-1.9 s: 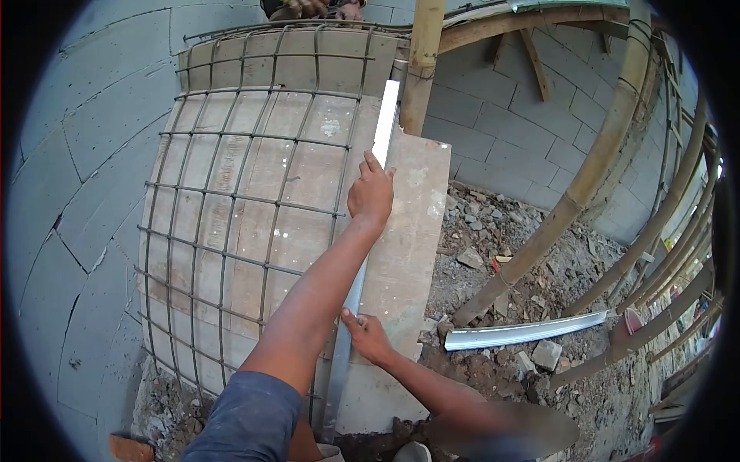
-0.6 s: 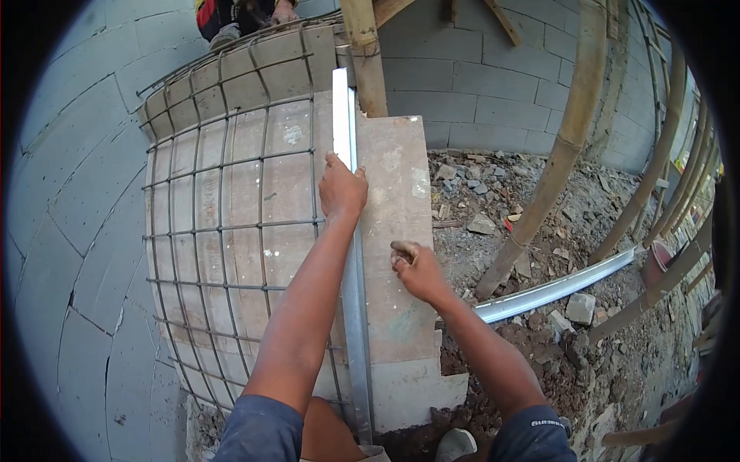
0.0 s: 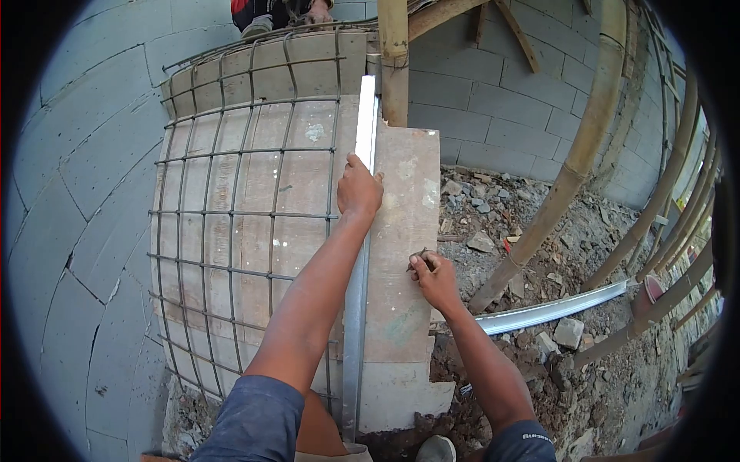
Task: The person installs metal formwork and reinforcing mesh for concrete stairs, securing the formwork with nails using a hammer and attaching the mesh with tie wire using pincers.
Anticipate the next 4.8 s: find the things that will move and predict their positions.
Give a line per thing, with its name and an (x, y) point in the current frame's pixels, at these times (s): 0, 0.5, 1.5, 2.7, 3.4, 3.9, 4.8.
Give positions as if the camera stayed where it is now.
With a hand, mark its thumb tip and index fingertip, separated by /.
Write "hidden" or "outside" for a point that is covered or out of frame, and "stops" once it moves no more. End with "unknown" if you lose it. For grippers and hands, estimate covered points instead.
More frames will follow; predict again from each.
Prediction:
long silver metal channel: (360, 248) (363, 247) (366, 229) (365, 225) (359, 247) (363, 226) (362, 226)
small bunch of nails: (416, 261) (430, 268) (391, 140) (398, 146) (477, 323) (477, 355) (497, 373)
left hand: (379, 176)/(349, 158) (388, 170)/(355, 162) (386, 156)/(381, 127) (383, 147)/(379, 144) (387, 145)/(376, 141) (388, 146)/(377, 143) (396, 143)/(392, 136)
right hand: (414, 258)/(416, 267) (428, 266)/(429, 275) (384, 142)/(387, 137) (394, 150)/(396, 148) (460, 328)/(457, 329) (461, 358)/(456, 362) (487, 386)/(479, 384)

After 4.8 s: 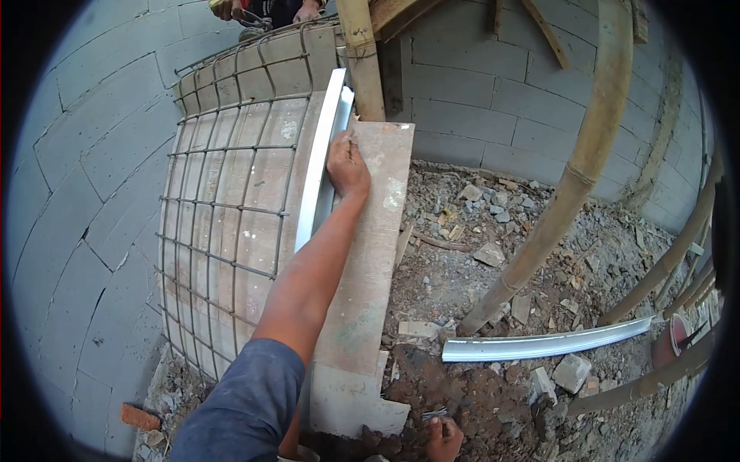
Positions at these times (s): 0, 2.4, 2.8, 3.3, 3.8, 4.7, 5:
claw hammer: hidden (518, 427) (372, 171) (328, 127) (331, 119) (351, 101) (332, 130)
small steel nail: (350, 135) (344, 122) stops
small bunch of nails: (435, 415) (418, 404) stops
right hand: (436, 422)/(434, 417) outside (417, 232)/(431, 211) (370, 167)/(378, 147) (367, 150)/(378, 127) (376, 153)/(394, 118) (367, 166)/(380, 149)

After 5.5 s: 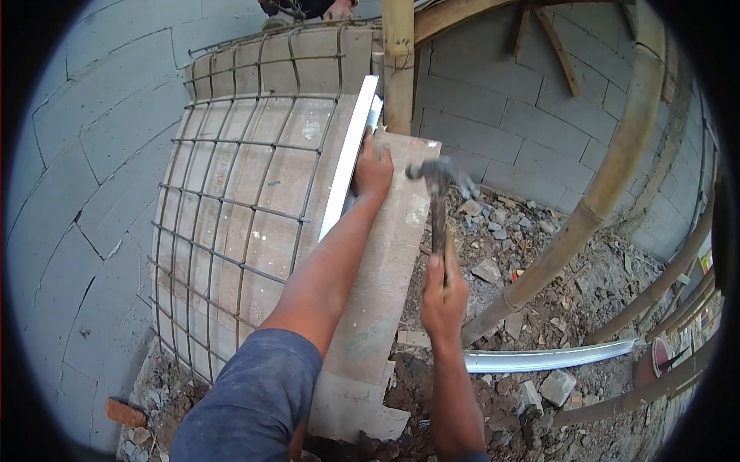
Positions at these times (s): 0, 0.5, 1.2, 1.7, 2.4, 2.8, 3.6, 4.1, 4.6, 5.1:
long silver metal channel: (331, 231) (332, 244) (333, 246) (333, 245) (333, 241) (332, 242) (332, 245) (331, 251) stops
claw hammer: (438, 210) (431, 263) (392, 152) (416, 135) (409, 149) (400, 150) (453, 380) (467, 461) stops
left hand: (384, 146)/(366, 130) (345, 244)/(320, 204) (347, 242)/(320, 200) (350, 243)/(321, 201) (352, 232)/(321, 192) (351, 242)/(321, 201) (348, 241)/(319, 199) (351, 241)/(322, 203) (348, 240)/(318, 198) (337, 245)/(312, 208)
right hand: (435, 260)/(452, 235) (431, 306)/(437, 289) (387, 189)/(404, 171) (392, 169)/(413, 142) (394, 177)/(414, 159) (384, 174)/(408, 153) (430, 399)/(431, 404) outside (445, 453)/(467, 452) (435, 450)/(453, 450)

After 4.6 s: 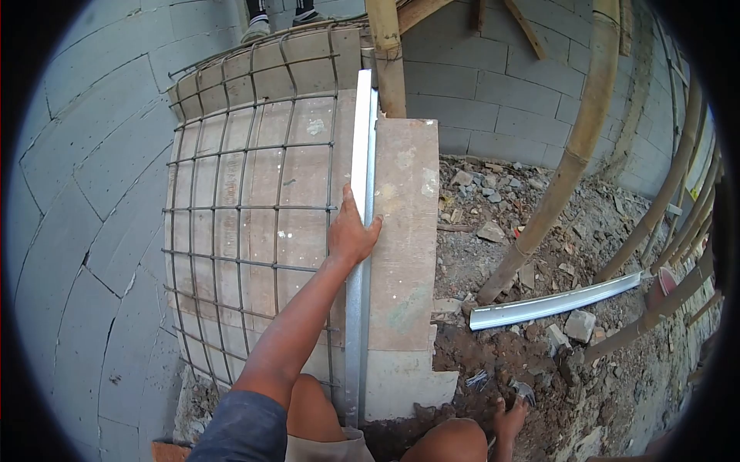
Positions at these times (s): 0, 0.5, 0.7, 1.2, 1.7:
long silver metal channel: (361, 233) (361, 235) (359, 256) stops
left hand: (377, 217)/(342, 185) (371, 222)/(341, 194) (335, 251)/(313, 230) (338, 259)/(322, 240) (284, 356)/(263, 340)
right hand: (499, 402)/(518, 396) (490, 400)/(505, 397) (487, 401)/(498, 398) (436, 376)/(439, 371) (274, 288)/(282, 268)

